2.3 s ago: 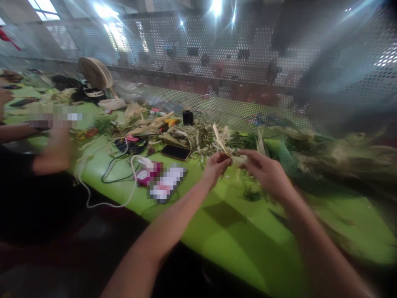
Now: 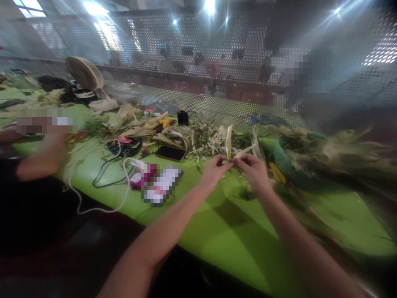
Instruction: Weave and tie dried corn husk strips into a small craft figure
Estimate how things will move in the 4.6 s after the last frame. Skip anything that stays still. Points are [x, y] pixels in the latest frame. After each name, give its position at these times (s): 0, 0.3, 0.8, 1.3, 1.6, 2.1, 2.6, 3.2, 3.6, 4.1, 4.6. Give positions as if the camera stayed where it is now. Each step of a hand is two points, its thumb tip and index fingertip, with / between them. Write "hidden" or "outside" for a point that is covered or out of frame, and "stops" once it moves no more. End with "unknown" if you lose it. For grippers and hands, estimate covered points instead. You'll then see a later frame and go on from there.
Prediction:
woven corn husk figure: [231, 159] [225, 159] [226, 158] [226, 158] [227, 161] [231, 162] [234, 162] [232, 163] [229, 165] [228, 167] [229, 170]
left hand: [234, 164]/[229, 162] [228, 159]/[223, 159] [228, 161]/[225, 160] [226, 159]/[223, 161] [230, 162]/[225, 164] [232, 166]/[232, 165] [236, 167]/[234, 169] [233, 167]/[230, 170] [232, 169]/[227, 167] [228, 171]/[226, 168] [228, 172]/[228, 170]
right hand: [235, 159]/[238, 162] [231, 162]/[232, 167] [234, 163]/[234, 161] [236, 162]/[235, 163] [232, 172]/[228, 172] [234, 163]/[235, 164] [233, 162]/[236, 159] [234, 165]/[232, 161] [233, 167]/[231, 168] [234, 169]/[233, 172] [235, 170]/[234, 174]

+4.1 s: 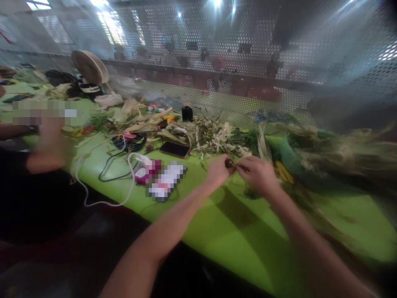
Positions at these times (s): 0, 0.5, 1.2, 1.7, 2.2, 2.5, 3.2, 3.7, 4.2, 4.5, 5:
woven corn husk figure: [233, 165] [234, 167] [235, 167] [238, 162] [236, 160] [238, 157] [237, 158] [239, 156] [235, 158] [237, 158] [244, 163]
left hand: [233, 169]/[231, 166] [233, 170]/[233, 167] [235, 171]/[232, 166] [237, 166]/[236, 162] [239, 160]/[233, 160] [238, 157]/[231, 157] [239, 160]/[233, 161] [235, 160]/[233, 163] [232, 164]/[232, 168] [233, 162]/[229, 166] [240, 170]/[240, 174]
right hand: [240, 167]/[239, 170] [240, 168]/[240, 172] [241, 168]/[241, 169] [245, 164]/[240, 163] [244, 164]/[240, 155] [248, 161]/[245, 151] [239, 162]/[238, 158] [243, 156]/[245, 160] [237, 163]/[237, 159] [245, 159]/[245, 159] [247, 156]/[248, 159]

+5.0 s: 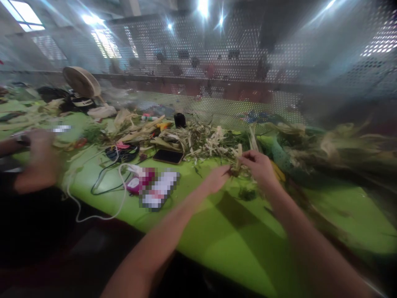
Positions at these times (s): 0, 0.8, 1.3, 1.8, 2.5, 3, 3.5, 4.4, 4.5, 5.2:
woven corn husk figure: [236, 166] [229, 161] [229, 162] [225, 161] [232, 163] [233, 168] [230, 161] [229, 164] [228, 165] [232, 163]
left hand: [233, 172]/[233, 177] [225, 167]/[226, 174] [224, 169]/[226, 173] [226, 165]/[220, 167] [231, 166]/[229, 171] [235, 176]/[236, 181] [227, 164]/[227, 171] [226, 170]/[236, 166] [227, 169]/[234, 166] [232, 168]/[229, 172]
right hand: [237, 158]/[240, 161] [227, 165]/[230, 167] [230, 164]/[233, 167] [231, 166]/[233, 160] [235, 158]/[237, 162] [232, 164]/[233, 165] [237, 159]/[236, 156] [231, 164]/[232, 168] [231, 164]/[232, 168] [233, 160]/[238, 164]

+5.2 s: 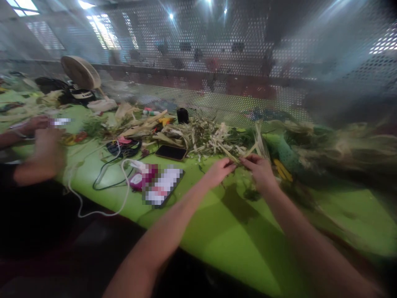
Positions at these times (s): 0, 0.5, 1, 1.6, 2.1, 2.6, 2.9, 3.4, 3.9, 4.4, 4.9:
woven corn husk figure: [238, 161] [235, 161] [235, 160] [236, 162] [239, 168] [233, 160] [232, 159] [229, 163] [231, 164] [236, 165] [235, 164]
left hand: [238, 166]/[235, 170] [234, 163]/[235, 163] [234, 162]/[234, 163] [237, 166]/[232, 174] [243, 175]/[242, 179] [232, 157]/[233, 162] [232, 159]/[232, 159] [230, 157]/[229, 161] [230, 158]/[229, 161] [235, 163]/[232, 166] [234, 165]/[235, 166]
right hand: [239, 158]/[243, 162] [236, 161]/[240, 168] [237, 161]/[240, 166] [239, 159]/[246, 148] [238, 162]/[239, 165] [239, 160]/[238, 162] [236, 161]/[235, 161] [233, 164]/[233, 165] [233, 163]/[235, 168] [234, 161]/[241, 170] [234, 167]/[237, 167]

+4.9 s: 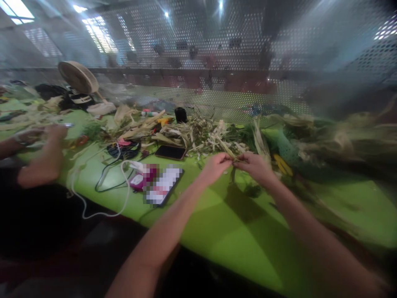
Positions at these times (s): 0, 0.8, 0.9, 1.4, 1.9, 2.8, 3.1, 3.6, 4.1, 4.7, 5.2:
woven corn husk figure: [234, 161] [235, 160] [234, 160] [234, 160] [233, 160] [224, 157] [225, 156] [225, 158] [231, 158] [234, 162] [231, 164]
left hand: [233, 162]/[234, 163] [233, 158]/[233, 162] [233, 158]/[234, 161] [236, 161]/[233, 162] [235, 163]/[232, 163] [229, 155]/[225, 152] [227, 153]/[224, 151] [225, 155]/[222, 155] [230, 158]/[231, 157] [235, 165]/[236, 162] [238, 173]/[238, 174]
right hand: [233, 163]/[236, 164] [238, 157]/[238, 161] [238, 158]/[237, 162] [238, 162]/[238, 164] [238, 159]/[237, 159] [232, 160]/[232, 161] [226, 166]/[230, 167] [227, 171]/[226, 175] [237, 155]/[238, 159] [237, 154]/[243, 163] [234, 162]/[233, 163]

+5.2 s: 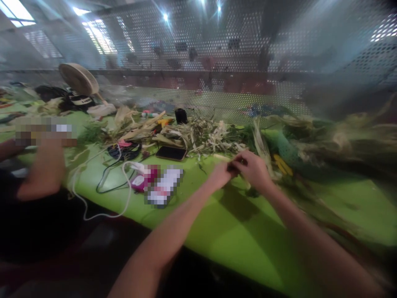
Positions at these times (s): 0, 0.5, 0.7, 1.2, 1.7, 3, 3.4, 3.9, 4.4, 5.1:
woven corn husk figure: [231, 165] [228, 156] [228, 158] [237, 160] [229, 159] [228, 158] [233, 159] [229, 160] [230, 157] [226, 157]
left hand: [239, 173]/[238, 174] [227, 154]/[227, 160] [229, 154]/[226, 160] [238, 163]/[236, 168] [230, 156]/[229, 161] [231, 157]/[230, 156] [235, 160]/[235, 160] [231, 162]/[230, 159] [231, 159]/[233, 162] [230, 156]/[230, 159]
right hand: [235, 162]/[234, 163] [239, 155]/[241, 159] [230, 164]/[233, 167] [239, 156]/[243, 160] [230, 164]/[234, 166] [234, 160]/[233, 159] [237, 157]/[239, 157] [232, 163]/[233, 161] [242, 152]/[239, 153] [235, 162]/[230, 158]

